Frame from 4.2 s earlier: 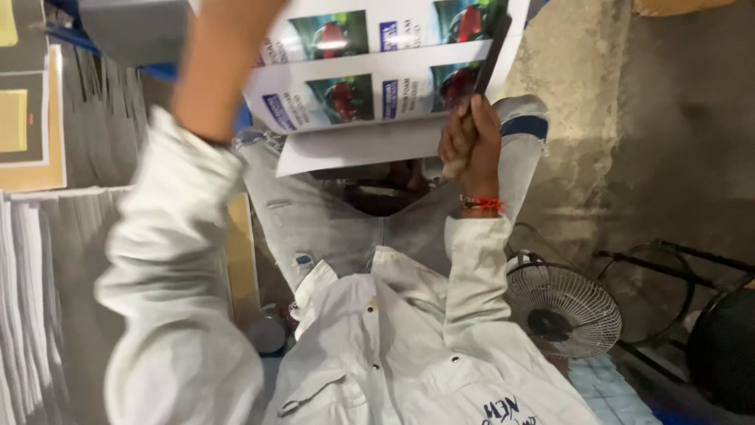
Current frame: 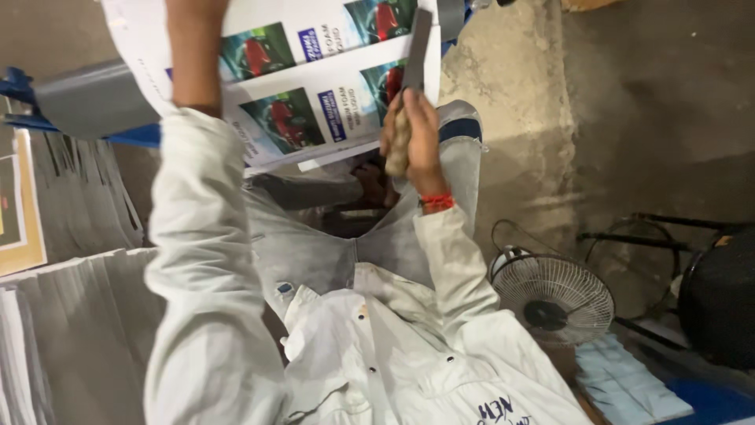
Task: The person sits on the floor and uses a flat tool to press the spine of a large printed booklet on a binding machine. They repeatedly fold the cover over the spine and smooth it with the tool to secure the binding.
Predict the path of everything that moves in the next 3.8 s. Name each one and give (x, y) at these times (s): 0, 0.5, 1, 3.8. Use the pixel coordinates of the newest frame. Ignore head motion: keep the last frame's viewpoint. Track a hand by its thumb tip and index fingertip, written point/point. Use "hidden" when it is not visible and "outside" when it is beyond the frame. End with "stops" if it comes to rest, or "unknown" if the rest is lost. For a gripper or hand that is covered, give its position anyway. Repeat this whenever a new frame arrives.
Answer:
flat knife with wrapped handle: (409, 92) (396, 84) (282, 153) (260, 167)
right hand: (413, 91)/(398, 107) (397, 64)/(376, 78) (265, 127)/(270, 149) (249, 151)/(244, 152)

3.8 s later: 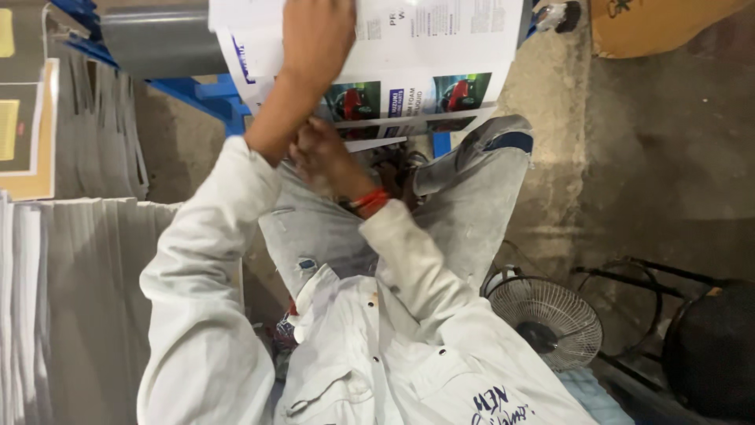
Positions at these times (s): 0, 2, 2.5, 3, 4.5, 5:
flat knife with wrapped handle: (304, 148) (465, 117) (424, 97) (364, 113) (452, 134) (453, 80)
right hand: (298, 131)/(292, 131) (467, 115)/(448, 126) (431, 83)/(411, 100) (366, 96)/(356, 117) (455, 135)/(438, 152) (458, 66)/(438, 79)

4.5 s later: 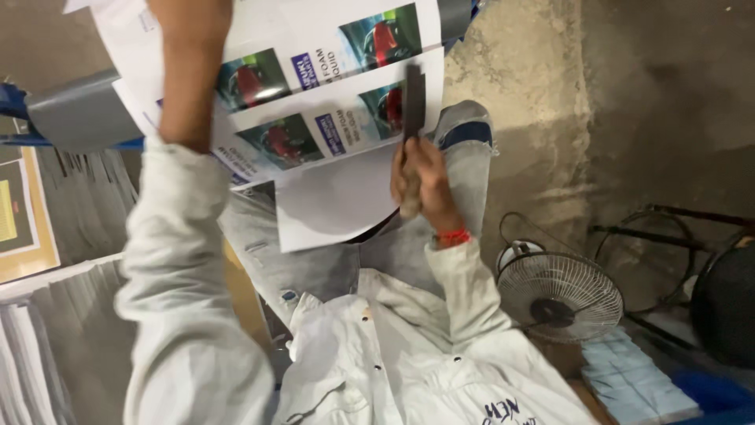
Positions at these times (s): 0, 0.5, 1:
flat knife with wrapped handle: (412, 139) (400, 81) (309, 153)
right hand: (414, 141)/(402, 160) (402, 66)/(385, 83) (297, 127)/(295, 144)

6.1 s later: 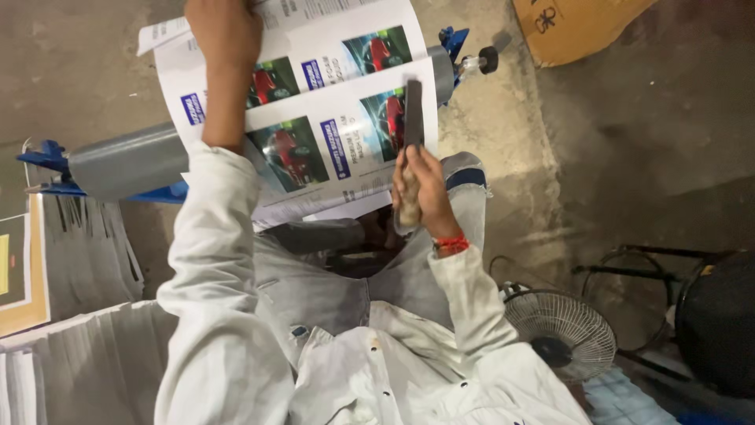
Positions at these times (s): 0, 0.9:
flat knife with wrapped handle: (412, 151) (293, 222)
bunch of glossy printed sheets: (295, 77) (321, 97)
left hand: (243, 9)/outside (286, 78)/(282, 53)
right hand: (415, 149)/(401, 164) (281, 199)/(279, 208)

